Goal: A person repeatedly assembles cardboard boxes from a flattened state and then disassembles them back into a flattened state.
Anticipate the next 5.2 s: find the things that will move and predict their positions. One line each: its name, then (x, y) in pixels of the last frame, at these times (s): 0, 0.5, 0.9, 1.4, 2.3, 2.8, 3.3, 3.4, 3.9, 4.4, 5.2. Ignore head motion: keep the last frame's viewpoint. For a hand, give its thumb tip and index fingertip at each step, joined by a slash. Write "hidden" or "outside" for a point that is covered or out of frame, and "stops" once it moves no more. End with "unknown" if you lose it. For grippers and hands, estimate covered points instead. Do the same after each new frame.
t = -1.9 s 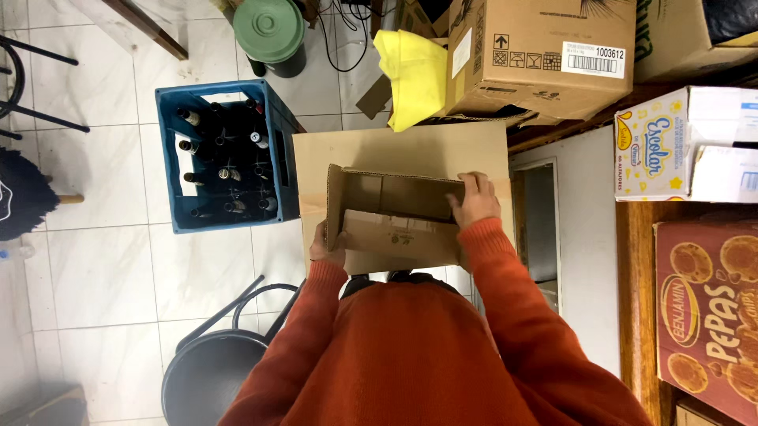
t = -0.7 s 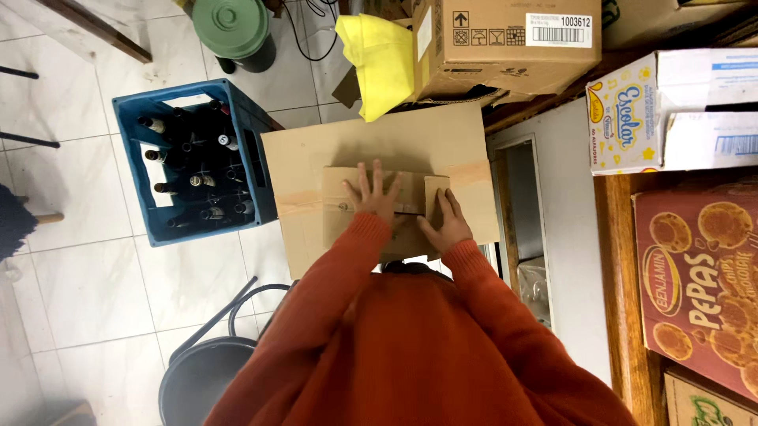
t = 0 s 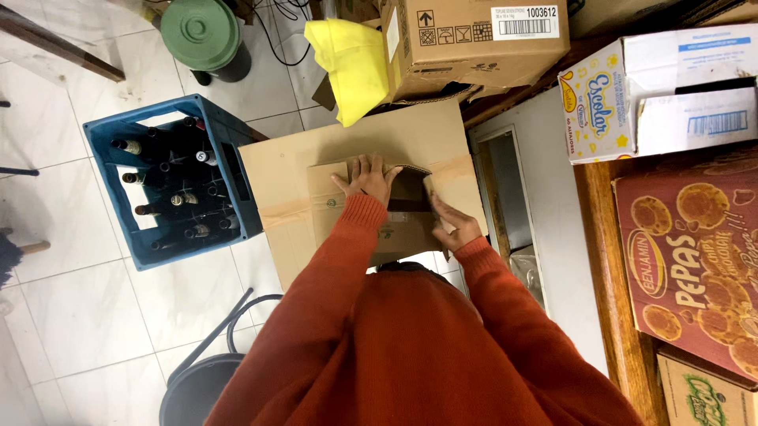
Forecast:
brown cardboard box with green print: (373, 211) (377, 209) (371, 206) (372, 209) (379, 208) (377, 209) (364, 201) (367, 197) (384, 189) (457, 245) outside
left hand: (393, 169)/(375, 152) (363, 236)/(367, 185) (344, 236)/(342, 215) (350, 217)/(341, 203) (356, 231)/(302, 172) (352, 220)/(314, 191) (310, 198)/(308, 196) (319, 211)/(299, 195) (271, 191)/(298, 203) (409, 242)/(403, 196) outside
right hand: (435, 224)/(429, 195) (404, 232)/(399, 203) (358, 233)/(361, 208) (369, 254)/(384, 248) (414, 202)/(443, 170) (405, 196)/(434, 187) (440, 192)/(433, 183) (418, 201)/(429, 182) (484, 194)/(462, 194) (495, 298)/(527, 290) outside

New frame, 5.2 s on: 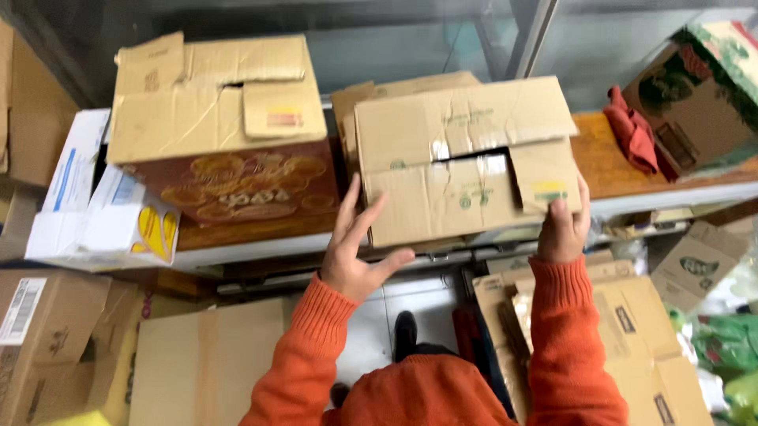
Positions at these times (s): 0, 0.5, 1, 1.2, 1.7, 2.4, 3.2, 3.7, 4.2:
brown cardboard box with green print: (467, 162) (412, 93) (391, 95) (391, 95) (391, 95) (391, 95) (391, 95) (391, 95) hidden
brown ZURU cardboard box: (634, 349) (634, 349) (634, 349) (634, 349) (634, 349) (609, 368) (502, 321) (327, 358) (195, 423)
left hand: (412, 253)/(381, 194) (393, 124)/(374, 98) (450, 149)/(434, 109) (524, 214)/(531, 181) (543, 353)/(547, 322) (556, 319)/(535, 285) (442, 342)/(401, 330) (235, 401)/(218, 414) outside
right hand: (559, 199)/(575, 167) (487, 99)/(496, 85) (490, 154)/(507, 127) (524, 186)/(496, 163) (584, 369)/(561, 349) outside (568, 331)/(572, 338) (416, 306)/(422, 306) (309, 356)/(292, 338)

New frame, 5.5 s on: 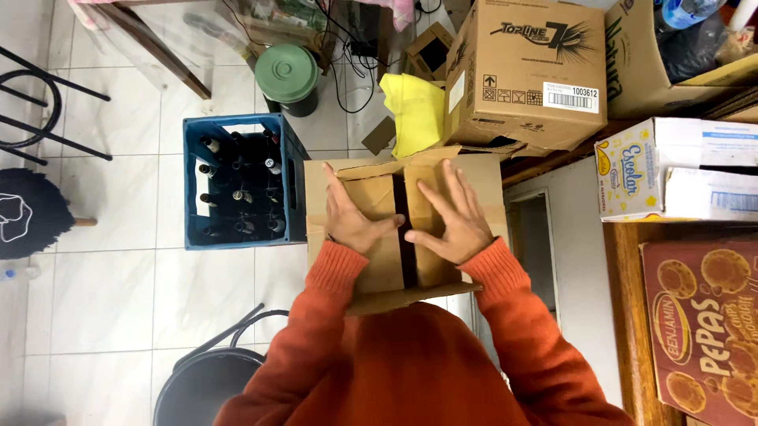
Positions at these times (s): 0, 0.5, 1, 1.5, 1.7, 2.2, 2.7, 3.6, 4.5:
brown ZURU cardboard box: (400, 231) (402, 235) (388, 235) (385, 233) (396, 228) (400, 216) (403, 219) (407, 213) (411, 210)
left hand: (405, 219)/(322, 166) (395, 231)/(330, 178) (300, 221)/(309, 200) (308, 211)/(320, 199) (322, 199)/(330, 188) (319, 189)/(323, 190) (342, 196)/(338, 164) (415, 232)/(404, 173) (435, 164)/(416, 157)
right hand: (406, 239)/(419, 185) (457, 222)/(482, 152) (428, 277)/(435, 228) (430, 316)/(418, 222) (424, 293)/(436, 226) (449, 259)/(463, 256) (438, 238)/(447, 175) (411, 245)/(452, 176) (467, 244)/(454, 197)

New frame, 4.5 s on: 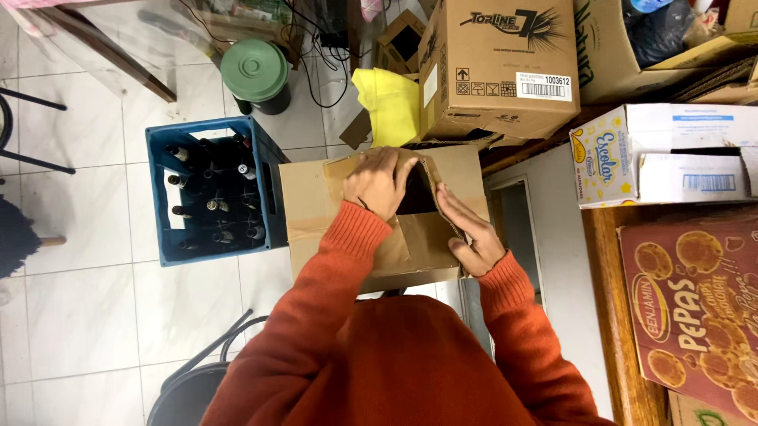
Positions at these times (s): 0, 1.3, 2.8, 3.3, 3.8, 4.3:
brown ZURU cardboard box: (393, 215) (383, 221) (376, 195) (384, 193) (387, 189) (387, 196)
left hand: (414, 163)/(395, 157) (369, 218)/(344, 195) (313, 225)/(315, 211) (368, 268)/(319, 215) (364, 238)/(339, 226) (345, 231)/(330, 236)
right hand: (452, 243)/(436, 197) (400, 245)/(406, 249) (478, 205)/(442, 212) (450, 188)/(457, 187) (401, 226)/(404, 224) (386, 220)/(388, 154)

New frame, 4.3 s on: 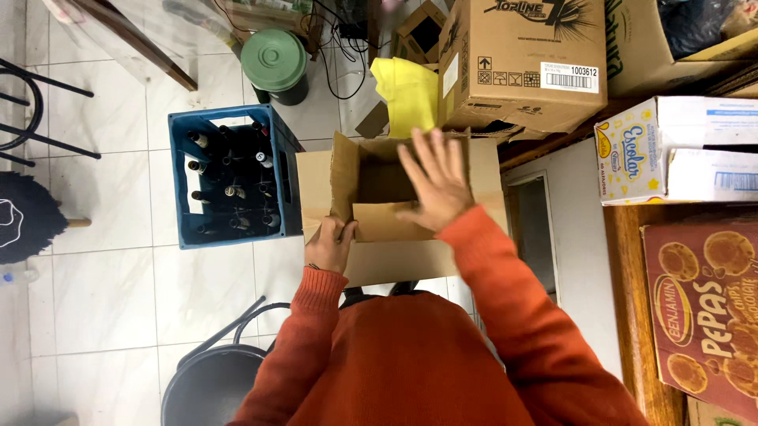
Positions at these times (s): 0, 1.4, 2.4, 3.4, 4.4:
brown ZURU cardboard box: (399, 189) (400, 191) (403, 202) stops
left hand: (356, 223)/(341, 227) (411, 171)/(410, 154) (409, 211)/(412, 193) (400, 212)/(391, 199) (373, 217)/(330, 191)
right hand: (397, 214)/(401, 146) (420, 195)/(427, 154) (415, 226)/(410, 204) (405, 261)/(417, 254) (436, 196)/(465, 173)

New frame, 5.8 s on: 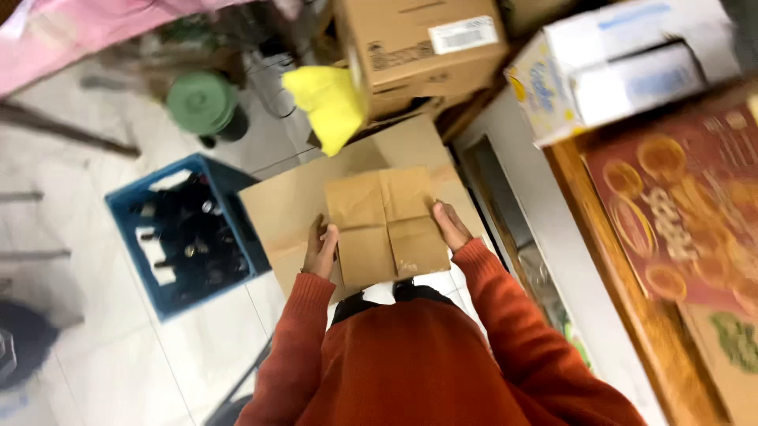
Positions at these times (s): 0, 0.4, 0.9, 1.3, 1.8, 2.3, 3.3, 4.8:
brown ZURU cardboard box: (386, 225) (443, 251) (525, 353) outside outside outside outside hidden
flattened white and red Vimar box: hidden outside outside outside outside outside outside (499, 347)
left hand: (332, 225)/(321, 217) (368, 210)/(384, 207) (493, 292)/(507, 294) outside outside outside outside (421, 383)/(443, 338)
right hand: (435, 202)/(435, 201) (526, 301)/(499, 277) outside/(561, 420) outside outside outside outside (540, 380)/(547, 376)

